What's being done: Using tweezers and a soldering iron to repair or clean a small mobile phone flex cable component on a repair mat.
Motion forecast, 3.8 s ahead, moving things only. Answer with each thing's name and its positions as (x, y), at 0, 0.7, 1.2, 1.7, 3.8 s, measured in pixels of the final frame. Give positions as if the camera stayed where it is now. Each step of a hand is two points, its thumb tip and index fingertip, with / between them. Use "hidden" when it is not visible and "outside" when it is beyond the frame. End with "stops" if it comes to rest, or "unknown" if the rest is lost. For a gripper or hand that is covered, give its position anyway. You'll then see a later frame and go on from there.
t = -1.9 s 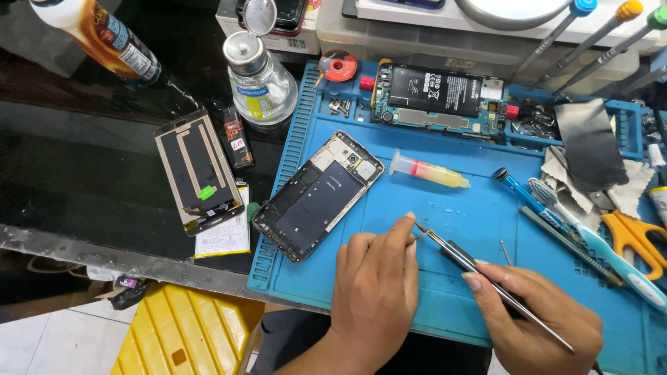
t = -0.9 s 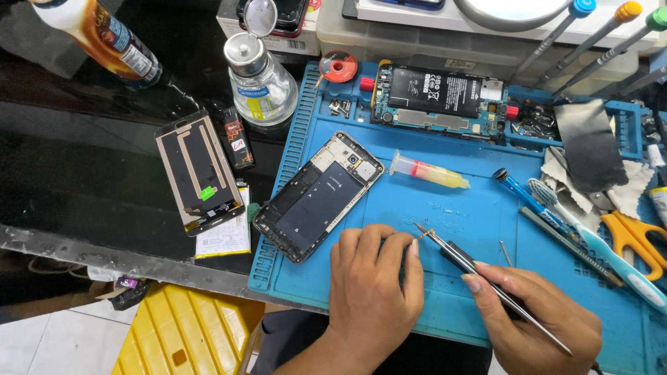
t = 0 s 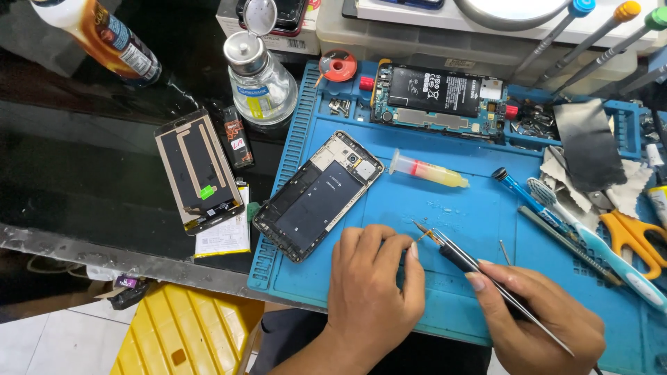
metal tweezers: (503, 294) (511, 297) (543, 289) (547, 287) outside
orange L-shaped flex cable: (427, 233) (398, 252) stops
left hand: (411, 251)/(411, 245) (387, 271)/(380, 267) (366, 250)/(365, 241) (365, 250)/(363, 240) (371, 257)/(371, 249)
right hand: (476, 270)/(489, 267) (481, 276)/(493, 264) (509, 269)/(519, 252) (516, 285)/(516, 260) (650, 353)/outside

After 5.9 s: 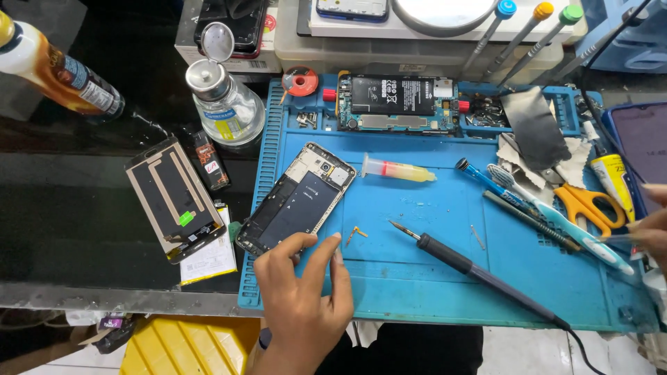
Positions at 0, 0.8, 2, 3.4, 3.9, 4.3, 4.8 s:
metal tweezers: (636, 237) (521, 234) (512, 237) stops
left hand: (333, 252)/(337, 237) (332, 264)/(343, 252) (324, 260)/(340, 250) (348, 253)/(333, 225) (335, 255)/(324, 235) (333, 255)/(326, 237) (333, 254)/(331, 238)
right hand: (624, 223)/(637, 178) (524, 260)/(518, 226) (501, 135)/(499, 126) (538, 265)/(534, 222) (517, 124)/(506, 113) (506, 109)/(502, 99) (493, 119)/(494, 116)

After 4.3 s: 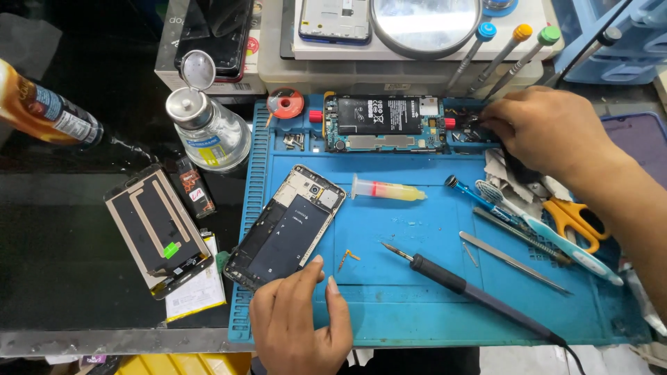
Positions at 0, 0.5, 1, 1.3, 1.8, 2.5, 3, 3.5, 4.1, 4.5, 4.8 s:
thin black flex cable: hidden hidden hidden hidden (497, 121) (449, 302) (423, 327) (414, 324) (414, 328) (414, 328) (419, 331)
left hand: (326, 280)/(318, 262) (326, 280)/(323, 263) (327, 281)/(324, 264) (327, 280)/(323, 263) (326, 279)/(324, 264) (440, 338)/(422, 294) (408, 324)/(406, 320) (403, 318)/(395, 314) (407, 332)/(398, 323) (409, 345)/(394, 318) (409, 335)/(407, 326)
right hand: (491, 123)/(487, 113) (479, 133)/(480, 129) (488, 134)/(489, 125) (503, 131)/(498, 130) (512, 130)/(498, 116) (473, 307)/(456, 197) (458, 331)/(449, 226) (434, 360)/(479, 272) (438, 347)/(494, 270) (436, 339)/(485, 255) (442, 351)/(480, 256)

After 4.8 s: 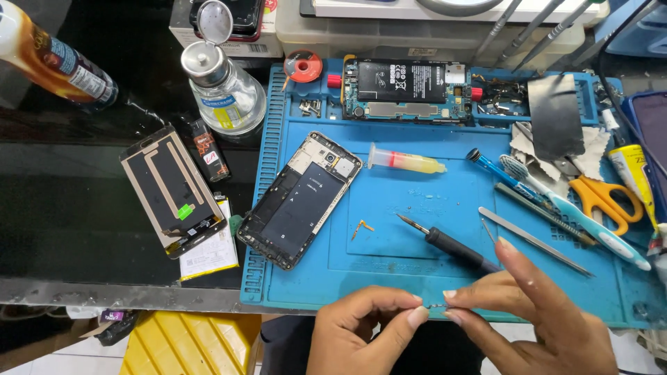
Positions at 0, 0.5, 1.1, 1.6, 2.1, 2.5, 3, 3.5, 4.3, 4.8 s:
metal tweezers: (534, 241) (532, 241) (594, 169) (590, 200) (539, 149) (531, 148) (549, 148) (533, 151) (513, 197) (506, 206)
thin black flex cable: (435, 306) (412, 272) (405, 257) (414, 259) (410, 248) (412, 245) (411, 243) (412, 241) (415, 233) (414, 228)
left hand: (423, 311)/(421, 302) (398, 280)/(398, 271) (392, 270)/(394, 259) (397, 271)/(403, 259) (398, 255)/(366, 251) (399, 252)/(367, 249) (400, 249)/(366, 249) (402, 249)/(367, 248) (404, 237)/(372, 240) (409, 232)/(377, 236)
right hand: (457, 328)/(505, 232) (536, 260)/(528, 222) (583, 175)/(581, 148) (550, 213)/(549, 190) (513, 164)/(526, 148) (504, 162)/(518, 147) (518, 159)/(531, 144) (503, 163)/(517, 150) (504, 199)/(511, 188) (493, 207)/(496, 198)

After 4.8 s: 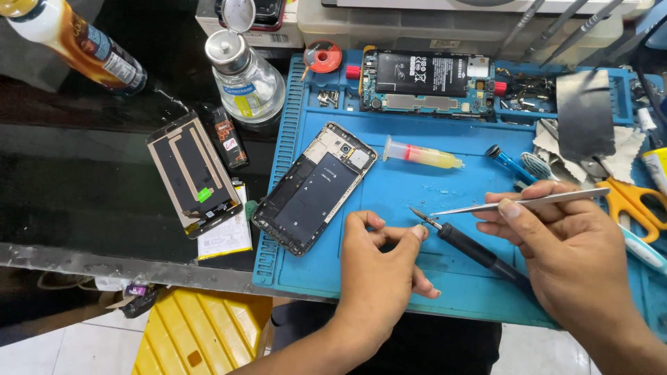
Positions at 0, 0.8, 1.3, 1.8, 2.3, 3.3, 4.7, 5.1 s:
metal tweezers: (521, 203) (531, 209) (536, 208) (538, 209) (539, 210) (516, 219) (513, 217) (513, 214)
thin black flex cable: (425, 222) (416, 217) (463, 289) (478, 320) (428, 230) (422, 220) stops
left hand: (420, 225)/(387, 228) (405, 230)/(374, 234) (439, 302)/(412, 351) (457, 326)/(451, 328) (419, 243)/(382, 246) (411, 230)/(380, 237) (411, 228)/(381, 234) (413, 228)/(384, 233)
right hand: (509, 205)/(513, 196) (518, 210)/(533, 204) (526, 209)/(540, 202) (527, 211)/(542, 204) (530, 210)/(545, 203) (490, 223)/(507, 218) (489, 222)/(503, 215) (488, 220)/(503, 211)

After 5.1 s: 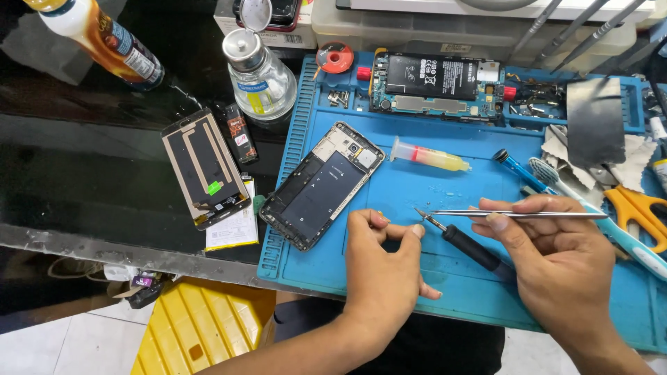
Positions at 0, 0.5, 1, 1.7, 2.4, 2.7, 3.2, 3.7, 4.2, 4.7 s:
metal tweezers: (518, 215) (518, 217) (518, 221) (520, 220) (520, 220) (520, 220) (520, 220) (527, 217) (536, 216) (563, 220)
thin black flex cable: (426, 217) (427, 217) (428, 218) (428, 218) (428, 218) (429, 218) (428, 217) (428, 220) (402, 238) (406, 247)
left hand: (418, 226)/(389, 230) (419, 226)/(390, 230) (417, 227)/(389, 228) (418, 225)/(388, 229) (419, 225)/(390, 229) (419, 226)/(389, 229) (418, 226)/(389, 229) (418, 230)/(389, 233) (390, 253)/(359, 257) (388, 261)/(354, 265)
right hand: (493, 220)/(509, 211) (494, 221)/(507, 215) (491, 226)/(508, 219) (493, 226)/(511, 218) (494, 225)/(511, 218) (493, 226)/(511, 218) (493, 226)/(511, 218) (503, 220)/(522, 216) (515, 216)/(534, 216) (550, 215)/(567, 217)

